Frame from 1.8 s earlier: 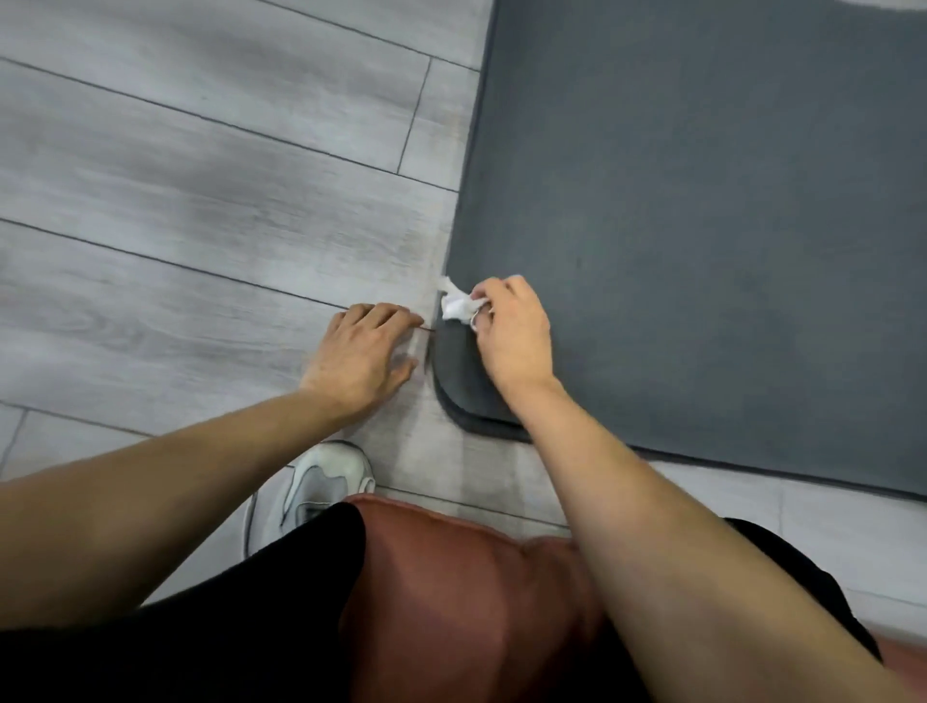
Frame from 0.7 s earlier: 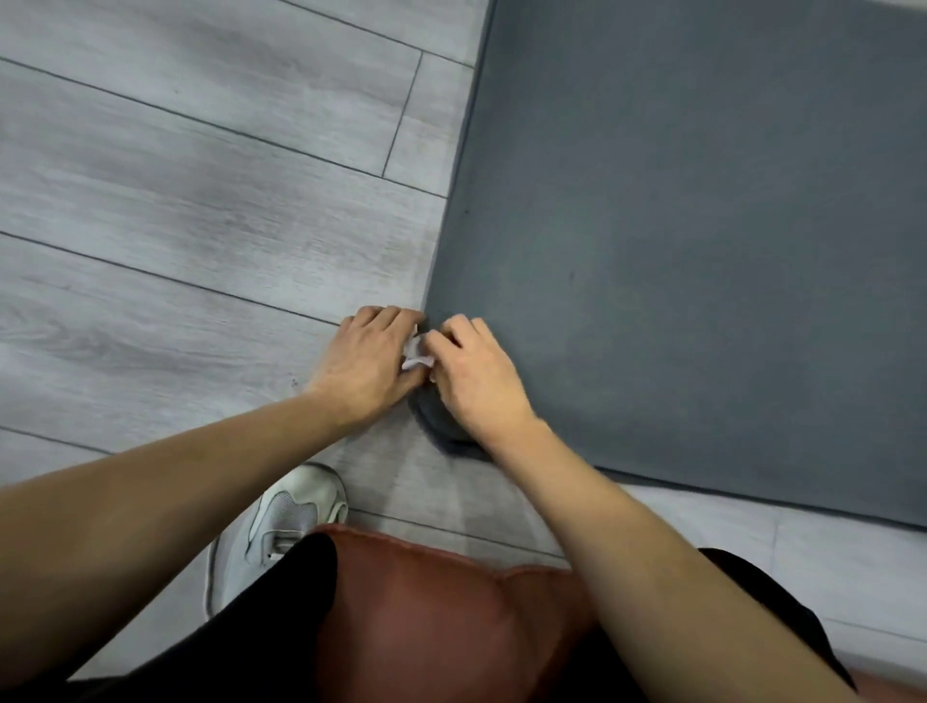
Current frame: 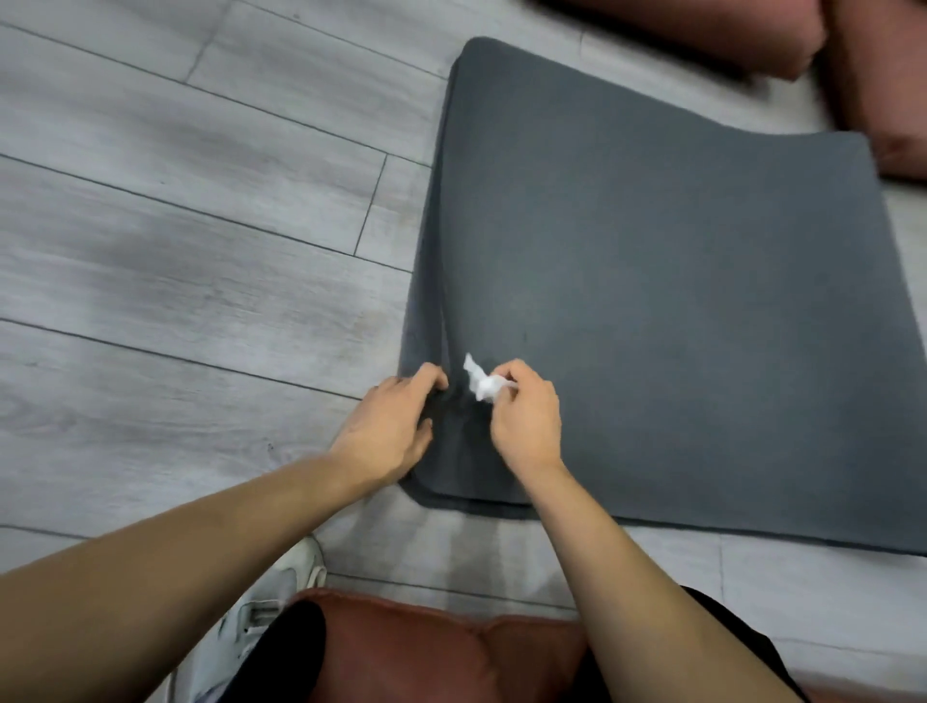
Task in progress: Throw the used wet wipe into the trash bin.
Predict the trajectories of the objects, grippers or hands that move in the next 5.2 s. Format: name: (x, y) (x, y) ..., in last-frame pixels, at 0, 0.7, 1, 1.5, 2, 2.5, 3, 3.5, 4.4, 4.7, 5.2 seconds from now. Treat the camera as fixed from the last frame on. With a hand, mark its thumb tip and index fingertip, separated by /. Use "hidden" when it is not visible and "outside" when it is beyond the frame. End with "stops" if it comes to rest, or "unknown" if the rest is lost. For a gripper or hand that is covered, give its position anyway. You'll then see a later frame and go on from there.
dark gray yoga mat: (666, 297) (696, 299) (677, 306) (665, 316) (656, 341) (641, 321) stops
crumpled white wet wipe: (487, 381) (707, 332) (778, 369) outside (844, 340) (609, 242) (551, 213) (637, 175) (551, 98) (689, 131) (654, 113)
left hand: (424, 426)/(437, 388) (488, 366)/(476, 332) (447, 345)/(398, 323) (443, 311)/(423, 313) (479, 323)/(471, 282) (504, 222)/(495, 194) (495, 206)/(487, 174) stops
right hand: (512, 393)/(492, 388) (711, 344)/(704, 353) (782, 381)/(780, 386) (908, 405)/outside (851, 349)/(832, 353) (611, 246)/(610, 233) (559, 221)/(550, 212) (640, 183)/(636, 174) (558, 103)/(551, 102) (692, 139)/(684, 131) (654, 123)/(645, 116)

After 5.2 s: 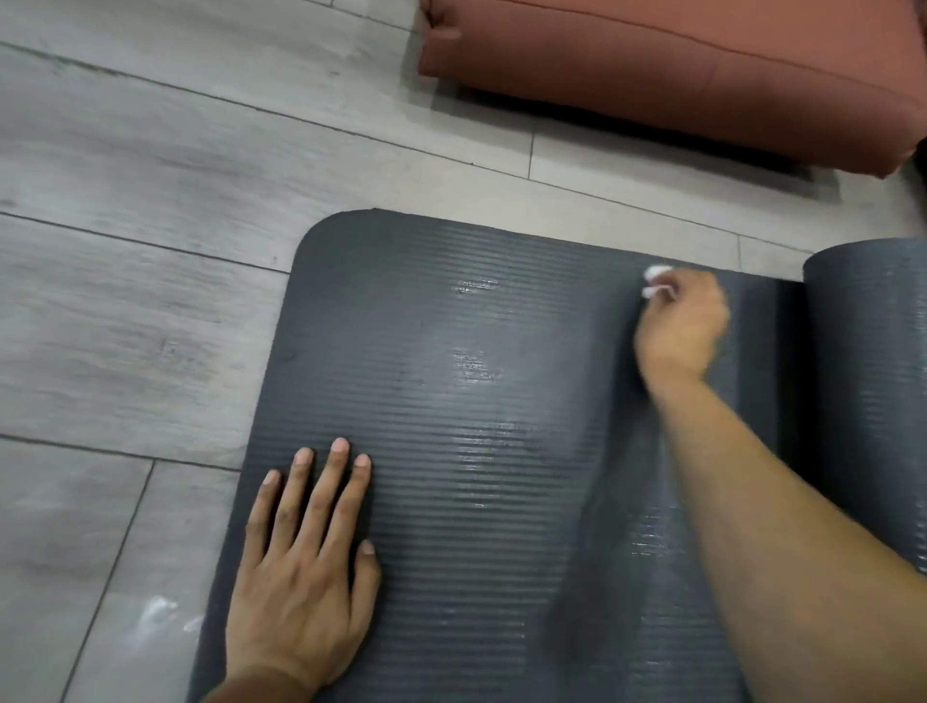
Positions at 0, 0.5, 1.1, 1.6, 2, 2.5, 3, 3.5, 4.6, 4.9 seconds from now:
crumpled white wet wipe: (658, 281) (585, 313) (519, 449) (434, 558) (764, 583) (469, 701) outside outside outside outside
left hand: (359, 542)/(351, 459) (362, 541)/(352, 459) (367, 541)/(358, 461) outside/(343, 555) outside/(335, 690) outside/(342, 689) outside/(345, 689) outside/(345, 690) outside outside
right hand: (660, 299)/(644, 284) (592, 340)/(578, 323) (534, 475)/(519, 457) (456, 602)/(433, 580) (776, 600)/(751, 584) outside outside outside outside outside

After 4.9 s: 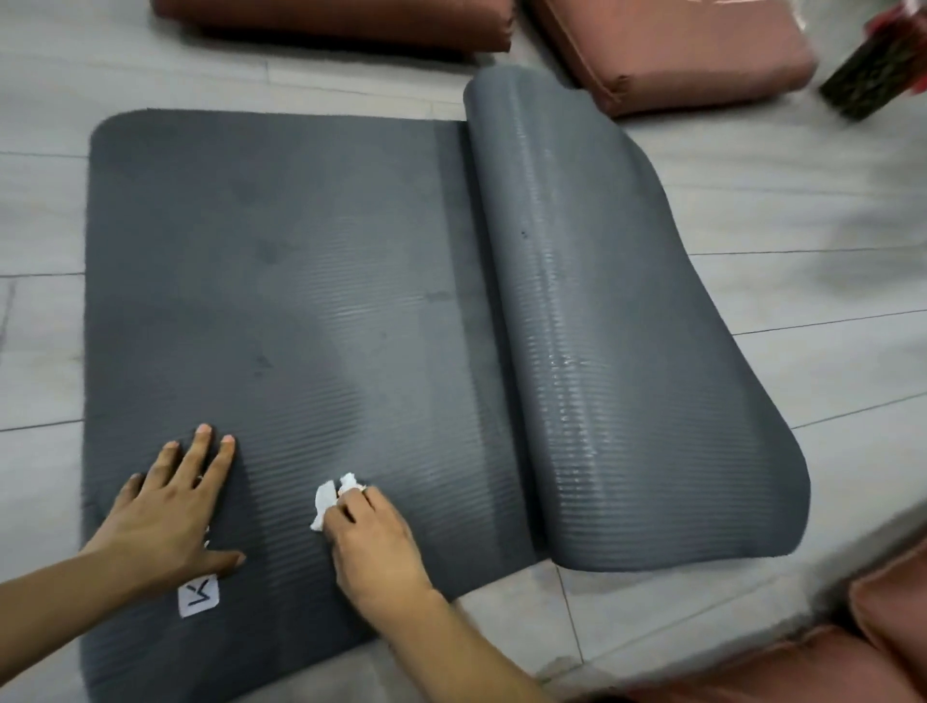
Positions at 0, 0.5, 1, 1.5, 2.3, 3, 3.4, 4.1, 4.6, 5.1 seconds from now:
dark gray yoga mat: (442, 341) (442, 341) (442, 341) (442, 341) (442, 341) (442, 341) (442, 341) (477, 335) (504, 321) (818, 198)
crumpled white wet wipe: (333, 500) (329, 506) outside hidden hidden outside outside (692, 221) (750, 233) outside
left hand: (261, 547)/(212, 423) (173, 530)/(209, 454) unknown
right hand: (340, 540)/(327, 510) (340, 545)/(328, 521) outside unknown

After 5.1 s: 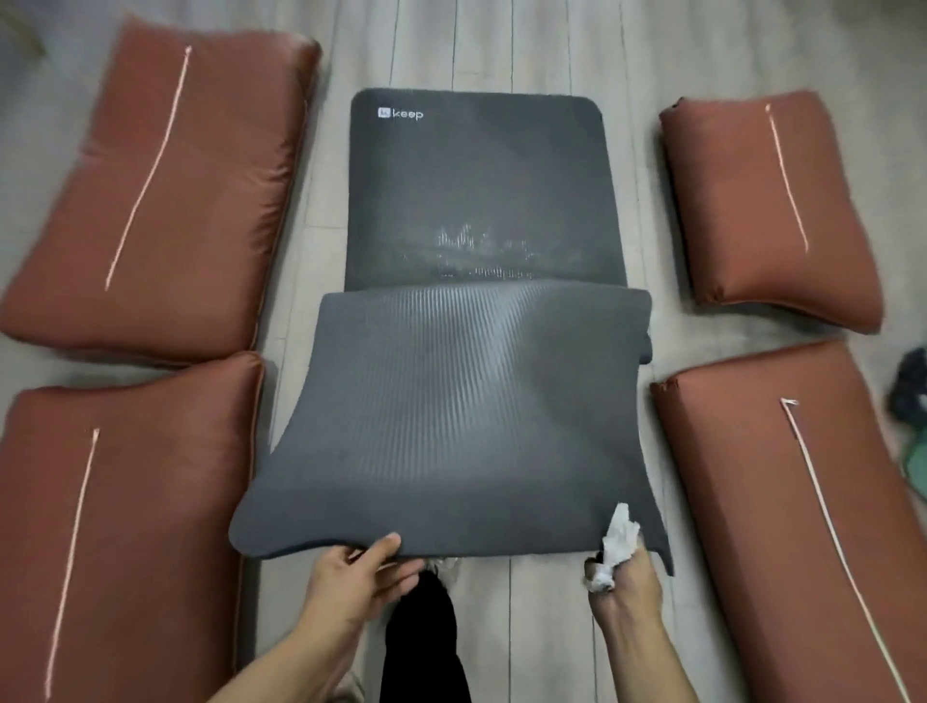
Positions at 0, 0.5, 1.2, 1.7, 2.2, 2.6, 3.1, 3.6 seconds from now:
dark gray yoga mat: (478, 326) (506, 503) (510, 493) (496, 503) (478, 517) stops
crumpled white wet wipe: (614, 548) outside outside outside outside outside outside outside
left hand: (397, 542)/(399, 539) outside outside outside outside outside unknown
right hand: (612, 515)/(622, 546) outside outside outside outside outside outside outside

